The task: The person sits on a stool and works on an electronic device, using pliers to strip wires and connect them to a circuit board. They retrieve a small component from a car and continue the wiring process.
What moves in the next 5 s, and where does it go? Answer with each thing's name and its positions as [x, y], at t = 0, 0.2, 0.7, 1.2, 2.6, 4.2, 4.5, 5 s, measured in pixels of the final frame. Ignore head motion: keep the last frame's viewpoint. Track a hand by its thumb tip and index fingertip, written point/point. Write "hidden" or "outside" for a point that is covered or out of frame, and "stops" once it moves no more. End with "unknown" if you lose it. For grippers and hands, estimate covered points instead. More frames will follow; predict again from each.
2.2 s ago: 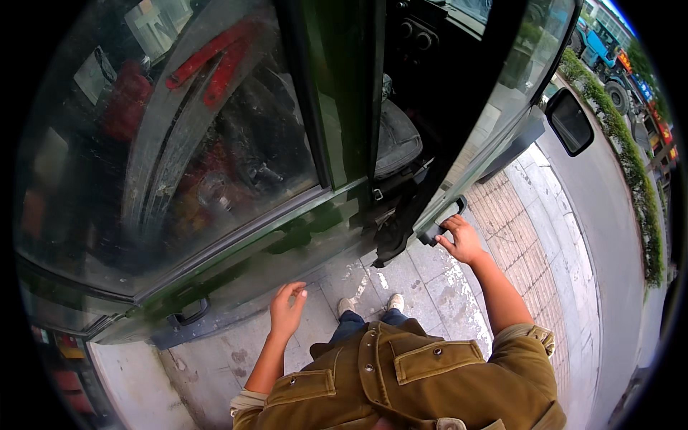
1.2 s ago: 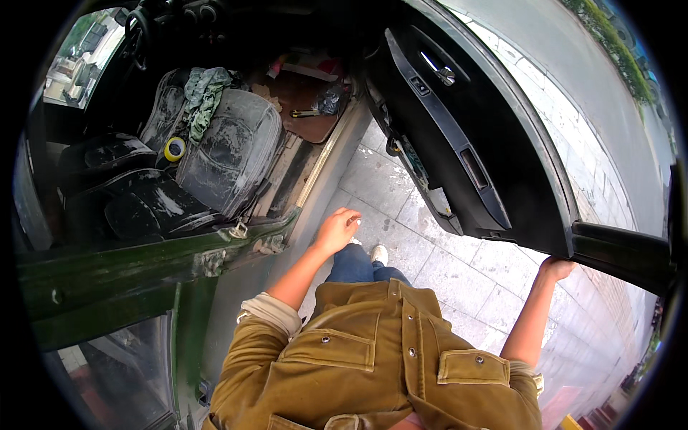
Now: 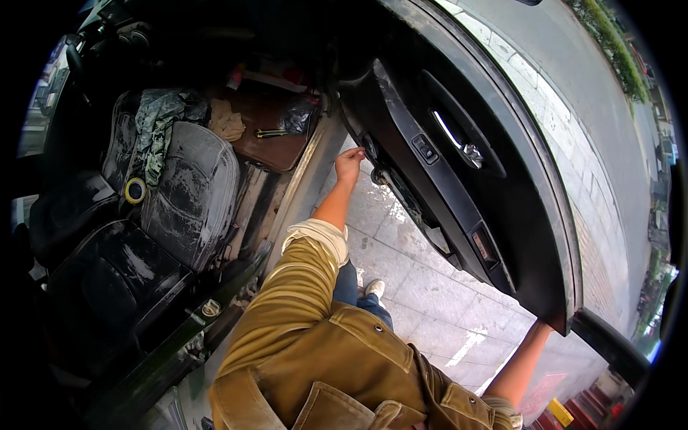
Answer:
green car front passenger door: hidden hidden hidden [474, 178] [237, 141] stops
small clear plastic bag: hidden hidden hidden [347, 187] outside [573, 29] outside outside
small black capacitor with wire leads: hidden hidden hidden [364, 190] outside [581, 42] outside outside
left hand: [363, 151]/[363, 148] [368, 161]/[361, 156] [369, 149]/[364, 149] [321, 186]/[328, 180] [276, 420]/[289, 428] [565, 12]/[564, 15] outside outside

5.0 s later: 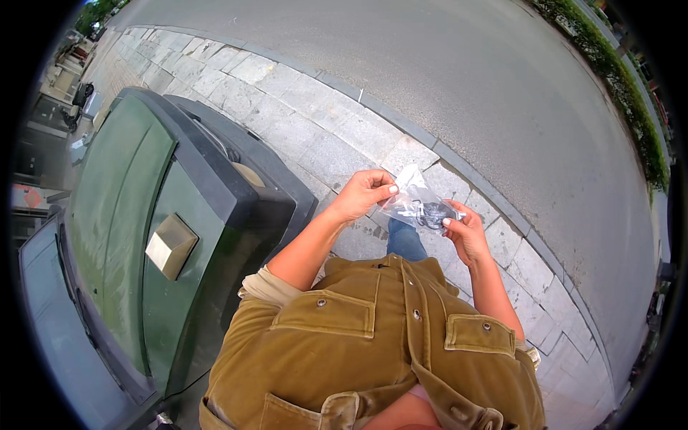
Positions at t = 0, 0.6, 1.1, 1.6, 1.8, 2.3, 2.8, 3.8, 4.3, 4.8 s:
small clear plastic bag: [414, 201] [277, 44] [227, 14] [181, 21] [171, 31] [135, 46] [116, 65] [86, 104] [76, 127] [66, 148]
small black capacitor with wire leads: [436, 214] hidden hidden [181, 21] [166, 27] [138, 42] [117, 63] [87, 103] [76, 127] [64, 150]
left hand: [397, 189]/[393, 196] [284, 46]/[279, 54] [230, 14]/[226, 19] [178, 24]/[176, 25] [169, 33]/[170, 33] [134, 45]/[134, 44] [117, 63]/[115, 66] [86, 102]/[85, 104] [75, 126]/[74, 128] [64, 150]/[63, 152]
right hand: [444, 221]/[443, 201] [282, 40]/[283, 46] [227, 15]/[230, 17] [186, 18]/[190, 17] [170, 30]/[173, 29] [142, 36]/[142, 43] [119, 61]/[117, 64] [88, 101]/[88, 103] [77, 125]/[78, 127] [67, 146]/[67, 149]

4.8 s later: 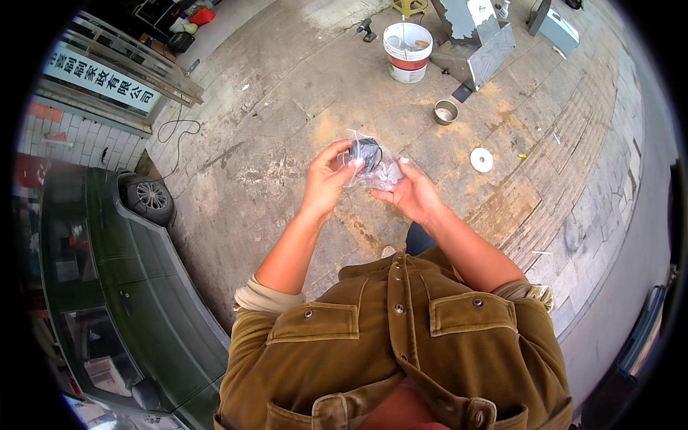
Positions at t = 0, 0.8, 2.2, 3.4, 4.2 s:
small clear plastic bag: [376, 168] [340, 26] outside outside outside
small black capacitor with wire leads: [364, 153] outside outside outside outside
left hand: [361, 162]/[357, 141] outside outside outside outside
right hand: [401, 157]/[383, 157] [346, 12]/[344, 12] outside outside outside

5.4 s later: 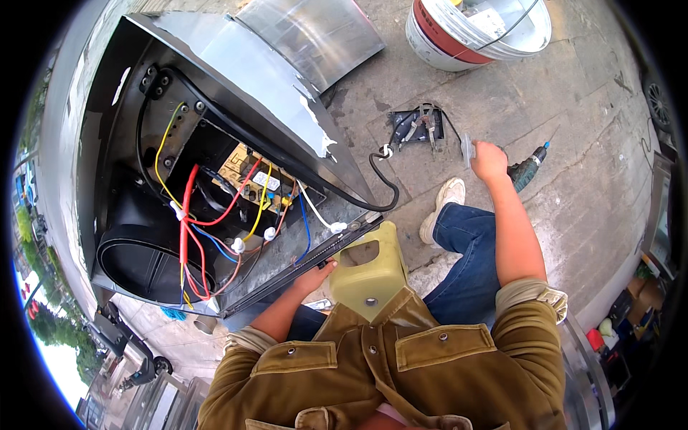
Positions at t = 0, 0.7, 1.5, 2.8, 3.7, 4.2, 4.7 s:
small clear plastic bag: [468, 150] [461, 115] stops
small black capacitor with wire leads: [324, 263] [323, 245] [326, 251] [342, 265] hidden hidden [332, 301]
metal wire stripping pliers: [423, 123] [423, 123] [423, 123] [425, 214] [363, 318] [358, 307] [364, 291]
left hand: [334, 265]/[330, 262] [318, 242]/[322, 232] [326, 251]/[322, 246] [341, 263]/[346, 259] [336, 321]/[334, 318] [334, 314]/[329, 312] [341, 312]/[328, 308]
right hand: [479, 157]/[477, 150] [393, 214]/[391, 199] [369, 181]/[371, 174] [412, 233]/[404, 210] [358, 342]/[360, 319] [350, 328]/[361, 309] [360, 307]/[370, 292]

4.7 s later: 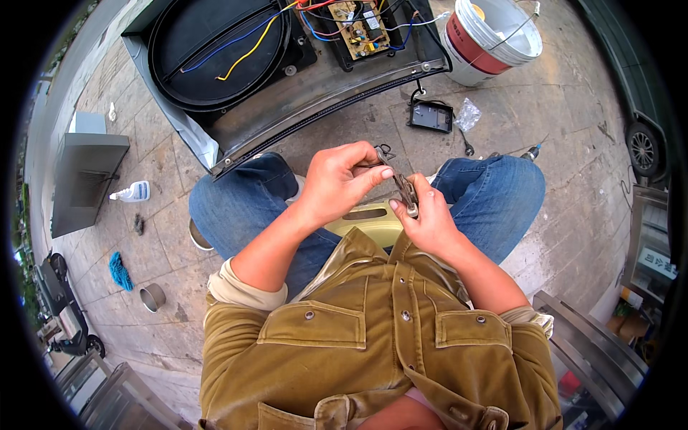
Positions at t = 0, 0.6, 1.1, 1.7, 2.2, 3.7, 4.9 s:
small black capacitor with wire leads: [380, 154] [376, 156] [378, 171] hidden hidden hidden hidden
metal wire stripping pliers: [400, 183] [445, 151] [441, 146] [439, 137] [400, 187] [399, 181] [415, 174]
left hand: [386, 173]/[369, 170] [385, 168]/[362, 169] [378, 166]/[370, 154] [389, 170]/[384, 168] [377, 153]/[371, 148] [388, 170]/[371, 165] [367, 168]/[352, 156]
right hand: [391, 203]/[406, 187] [421, 172]/[428, 163] [413, 165]/[417, 151] [414, 168]/[423, 151] [389, 205]/[380, 194] [390, 197]/[402, 182] [395, 197]/[406, 153]

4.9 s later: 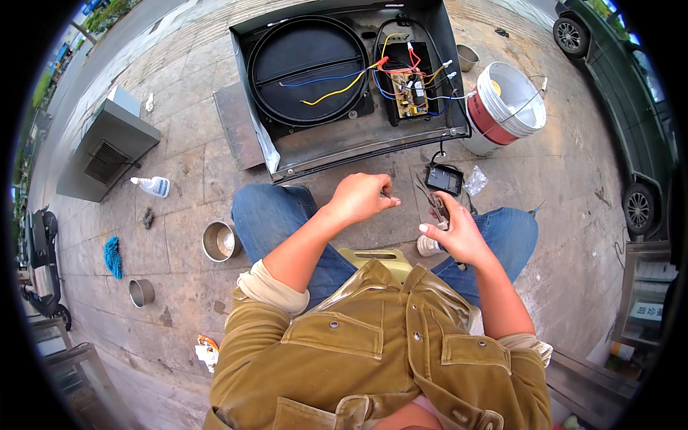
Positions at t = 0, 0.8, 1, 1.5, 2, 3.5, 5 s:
small black capacitor with wire leads: hidden [384, 215] [393, 207] [422, 177] [427, 155] [436, 180] [434, 175]
yellow wire: [339, 91] [339, 91] [339, 91] [353, 82] [356, 87] [397, 109] [390, 116]
left hand: [398, 206]/[386, 195] [400, 196]/[399, 202] [396, 176]/[399, 173] [347, 114]/[346, 101] [347, 110]/[338, 108] [395, 143]/[394, 140] [386, 146]/[400, 136]
right hand: [420, 228]/[430, 197] [398, 166]/[383, 148] [403, 163]/[377, 149] [408, 149]/[402, 154] [414, 116]/[408, 120] [405, 144]/[394, 146] [406, 150]/[396, 153]

